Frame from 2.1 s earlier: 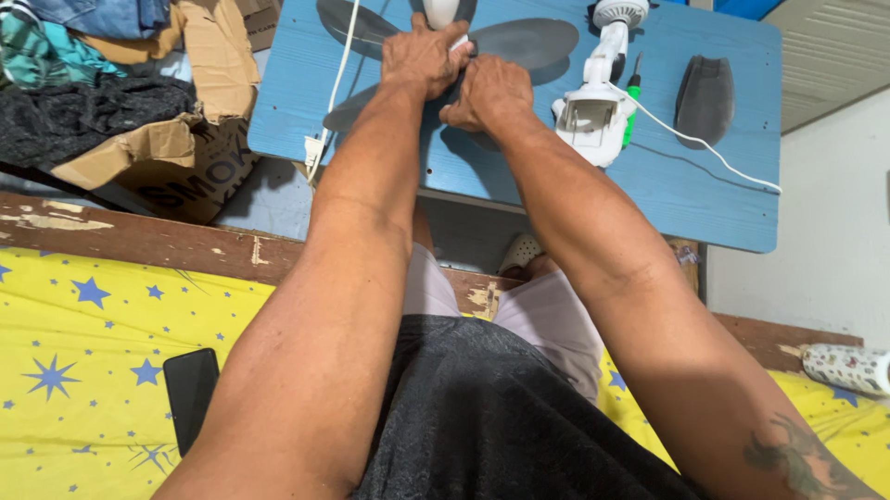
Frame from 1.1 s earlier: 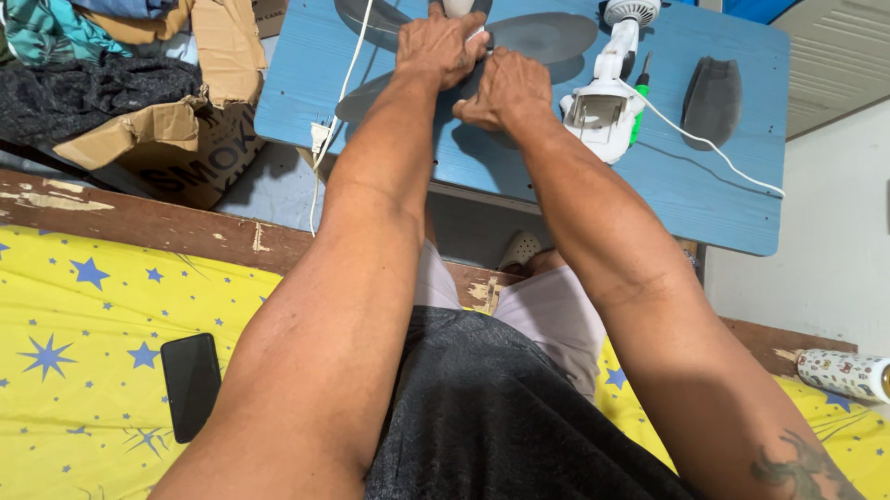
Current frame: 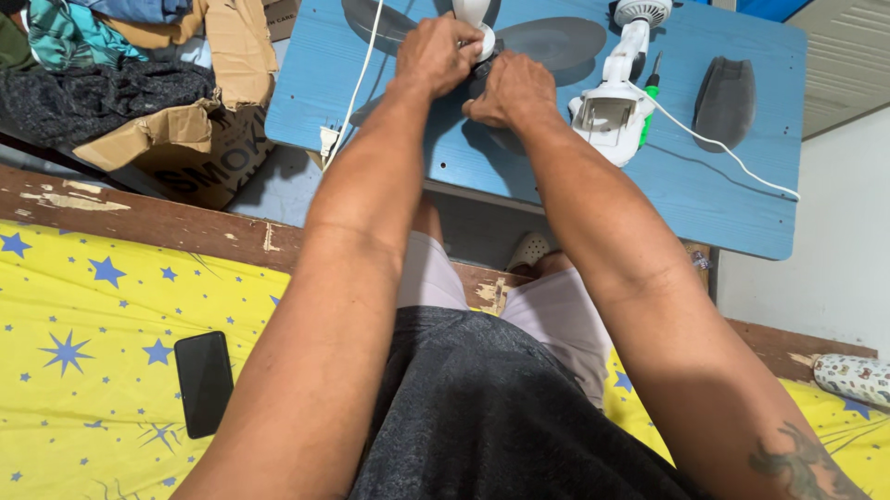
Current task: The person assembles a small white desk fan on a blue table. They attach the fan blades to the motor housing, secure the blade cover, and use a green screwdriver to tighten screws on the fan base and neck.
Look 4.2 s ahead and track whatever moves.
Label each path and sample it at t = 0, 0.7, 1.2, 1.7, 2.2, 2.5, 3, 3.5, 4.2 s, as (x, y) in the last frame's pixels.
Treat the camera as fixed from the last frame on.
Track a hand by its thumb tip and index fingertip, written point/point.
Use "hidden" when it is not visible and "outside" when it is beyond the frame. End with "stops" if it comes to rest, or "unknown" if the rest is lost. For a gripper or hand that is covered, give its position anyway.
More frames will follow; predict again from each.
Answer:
white clip-on fan body: (471, 14) (476, 2) (474, 5) (472, 7) (459, 17) (440, 21) (426, 10) (439, 19) (423, 4)
gray fan blade: (555, 42) (552, 54) (557, 50) (555, 53) (548, 47) (485, 79) (459, 139) (460, 144) (457, 133)
gray fan blade: hidden hidden hidden hidden hidden (494, 23) (489, 56) (506, 53) (501, 39)
gray fan blade: (369, 111) (369, 97) (369, 101) (367, 102) (350, 96) (319, 74) (321, 19) (337, 26) (324, 27)
gray fan blade: hidden (492, 143) (490, 144) (487, 146) (474, 126) (430, 122) (335, 102) (328, 90) (338, 113)
left hand: (478, 47)/(480, 37) (481, 21)/(455, 7) (478, 18)/(454, 10) (476, 18)/(453, 10) (467, 11)/(443, 9) (462, 31)/(426, 12) (430, 17)/(415, 17) (430, 2)/(418, 15) (447, 19)/(410, 2)
right hand: (470, 109)/(509, 73) (449, 105)/(498, 77) (454, 104)/(500, 78) (471, 75)/(492, 78) (457, 87)/(501, 54) (485, 115)/(495, 56) (441, 78)/(458, 83) (449, 68)/(462, 78) (430, 112)/(463, 75)

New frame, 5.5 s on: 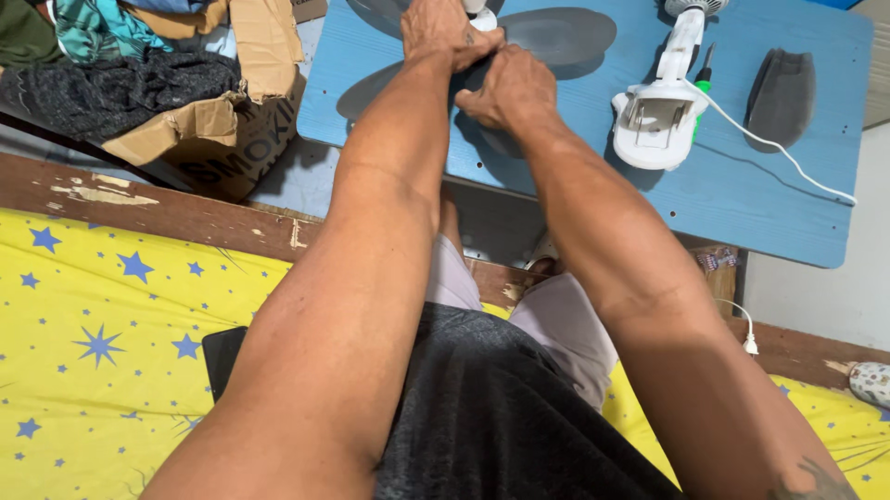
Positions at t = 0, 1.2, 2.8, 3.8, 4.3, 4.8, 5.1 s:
white clip-on fan body: (477, 10) outside hidden (441, 4) stops
gray fan blade: (494, 128) (486, 86) (512, 112) (517, 142) (517, 142) hidden hidden
gray fan blade: (560, 35) (557, 12) hidden (492, 96) (520, 103) (494, 111) (512, 128)
gray fan blade: hidden hidden hidden (522, 25) (507, 25) (516, 45) (494, 36)
gray fan blade: (364, 97) (343, 76) hidden (340, 3) hidden hidden hidden
left hand: (494, 37)/(461, 13) (483, 16)/(447, 3) unknown
right hand: (461, 97)/(505, 67) (486, 55)/(495, 81) (523, 87)/(521, 102) (495, 89)/(498, 92) (525, 71)/(523, 86) (501, 105)/(526, 99) (511, 52)/(538, 43)

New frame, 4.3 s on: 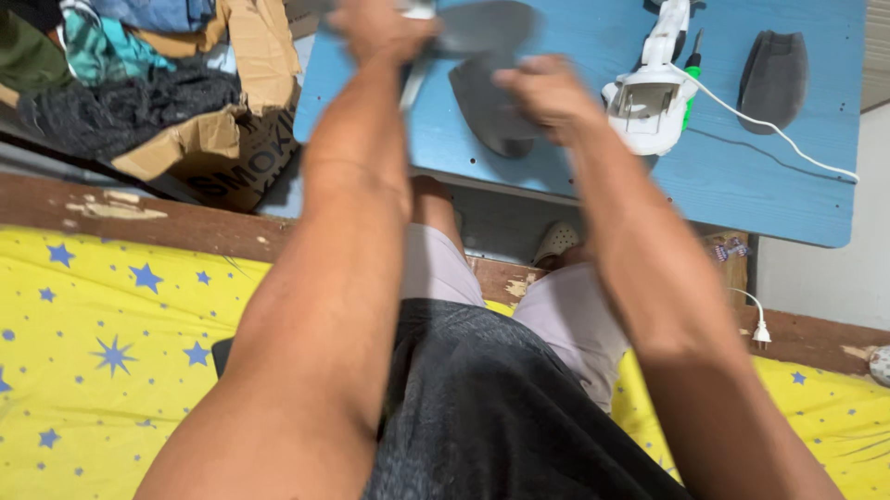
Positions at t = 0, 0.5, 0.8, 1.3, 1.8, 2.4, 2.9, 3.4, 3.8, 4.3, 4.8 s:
white clip-on fan body: (416, 8) (418, 8) (418, 14) (405, 11) (392, 8) (401, 17) (425, 18) (440, 18) (445, 19) (443, 23) (432, 30)
gray fan blade: (489, 100) (469, 111) (485, 125) (485, 125) (485, 125) (485, 125) hidden hidden hidden hidden hidden
gray fan blade: (487, 26) (494, 45) (470, 38) (452, 90) (474, 101) (484, 124) stops
gray fan blade: hidden hidden hidden hidden (462, 20) (468, 89) (454, 95) stops
gray fan blade: hidden hidden hidden hidden hidden (474, 28) (498, 48) (513, 45) (520, 41) (519, 34) (513, 48)
left hand: (425, 21)/outside (433, 31)/(394, 13) (431, 43)/(409, 32) unknown
right hand: (506, 70)/(506, 85) (486, 106)/(511, 98) (491, 53)/(517, 42) (461, 64)/(463, 83) (490, 85)/(497, 100) (492, 52)/(499, 68) (460, 68)/(467, 94) (471, 75)/(482, 89) (472, 70)/(479, 87) (474, 72)/(482, 83) (474, 77)/(480, 90)

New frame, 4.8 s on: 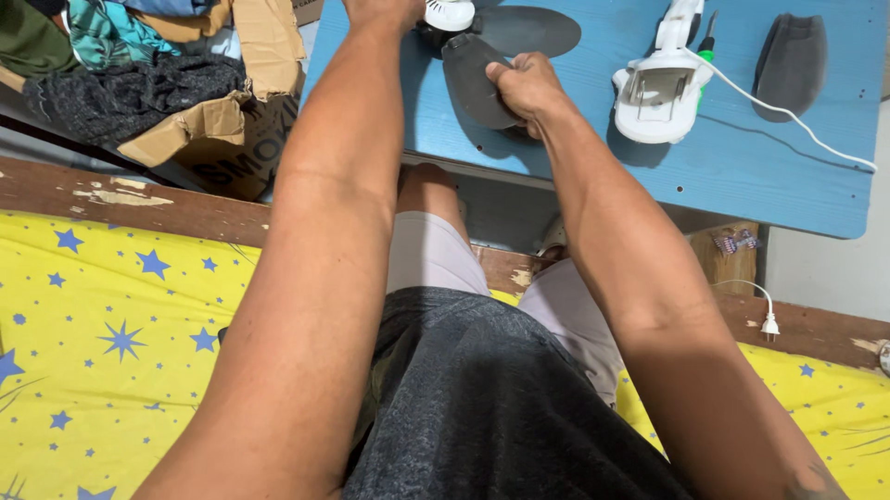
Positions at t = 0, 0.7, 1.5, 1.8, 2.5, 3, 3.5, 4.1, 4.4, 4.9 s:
white clip-on fan body: (448, 11) outside outside outside outside outside outside outside outside outside
gray fan blade: (509, 108) (509, 108) (509, 108) (509, 108) (509, 108) (551, 87) (580, 71) (587, 73) stops
gray fan blade: (478, 83) (476, 84) (464, 71) (477, 87) (483, 116) (483, 116) (531, 38) (541, 48) stops
gray fan blade: (531, 31) (541, 32) (540, 3) outside (504, 45) (465, 64) (464, 70) (470, 82) (464, 80) (462, 80)
left hand: (432, 5)/(411, 3) (482, 26)/outside outside outside (454, 30)/outside (471, 21)/outside (464, 8)/outside (470, 23)/outside (460, 9)/outside outside
right hand: (492, 61)/(497, 74) (468, 49)/(477, 65) (467, 43)/(473, 60) (491, 71)/(497, 89) (551, 30)/(537, 40) (459, 50)/(466, 61) (492, 34)/(495, 46) (459, 63)/(473, 70) (453, 54)/(463, 74) (463, 52)/(479, 68)

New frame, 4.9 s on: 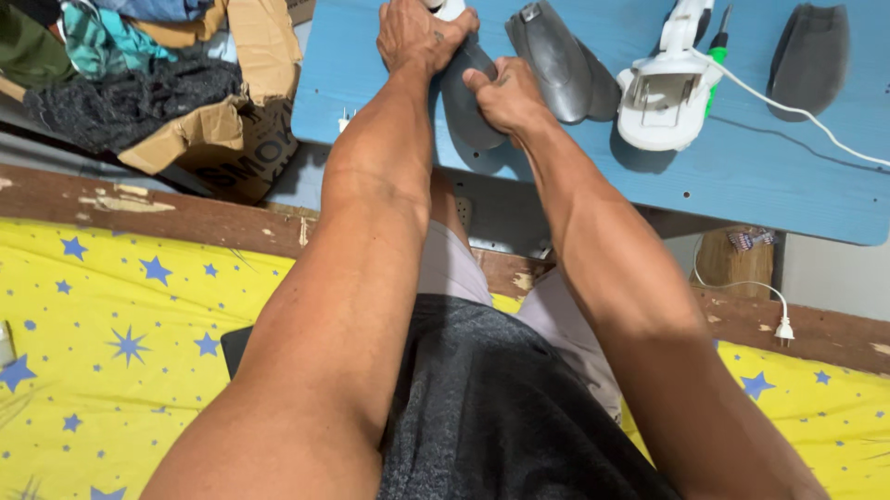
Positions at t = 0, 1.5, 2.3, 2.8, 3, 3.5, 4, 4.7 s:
white clip-on fan body: (444, 7) (393, 10) (386, 45) (422, 44) (449, 35) (486, 16) (546, 0) (546, 0)
gray fan blade: (471, 106) (521, 75) (530, 93) stops
green screwdriver: (718, 58) (718, 58) (718, 58) (718, 58) (718, 58) (718, 58) (718, 58) (674, 121)
left hand: (475, 15)/outside (449, 43)/(401, 17) (473, 95)/(445, 69) (470, 6)/(443, 12) (478, 25)/(444, 17) (495, 34)/(443, 3) (534, 42)/outside (622, 104)/(616, 66)
right hand: (470, 70)/(486, 85) (533, 73)/(546, 61) (457, 41)/(459, 38) (484, 32)/(493, 18) (543, 24)/(558, 4) (593, 31)/(604, 8) (686, 23)/(689, 19) (648, 104)/(666, 114)

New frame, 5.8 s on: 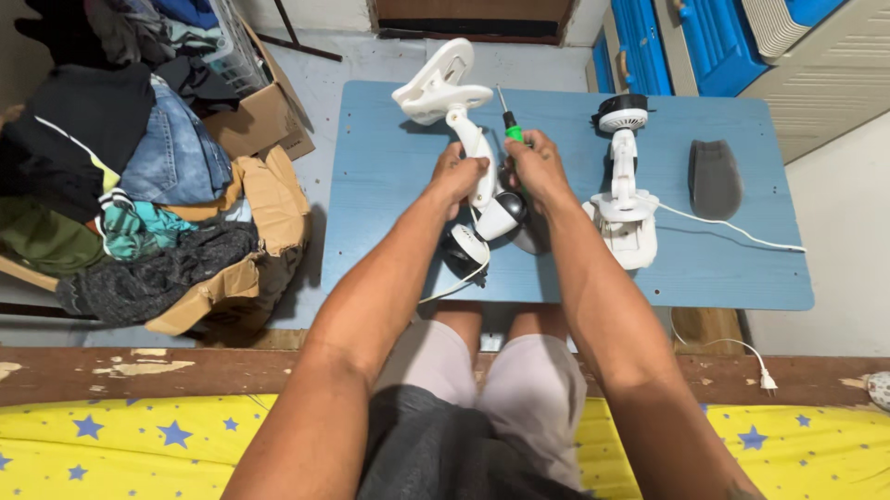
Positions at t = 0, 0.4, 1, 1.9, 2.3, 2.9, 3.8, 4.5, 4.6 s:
white clip-on fan body: (476, 164) (479, 132) (436, 178) (455, 170) (454, 166) (452, 163) (428, 180) (400, 190) (403, 189)
gray fan blade: (531, 229) (531, 229) (531, 229) (531, 229) (514, 172) (500, 187) (511, 169) stops
green screwdriver: (513, 133) (545, 128) (526, 128) (486, 194) (479, 204) (479, 204) (467, 202) (482, 166) (487, 163)
left hand: (488, 157)/(479, 146) (477, 103)/(484, 107) (460, 164)/(447, 136) (467, 146)/(435, 108) (467, 153)/(433, 124) (466, 153)/(436, 139) (451, 163)/(437, 153) (428, 168)/(425, 135) (426, 168)/(427, 133)
right hand: (509, 139)/(510, 141) (541, 133)/(539, 128) (512, 138)/(526, 133) (490, 203)/(505, 183) (508, 190)/(554, 159) (489, 198)/(525, 185) (475, 208)/(494, 195) (490, 167)/(500, 163) (497, 161)/(506, 154)

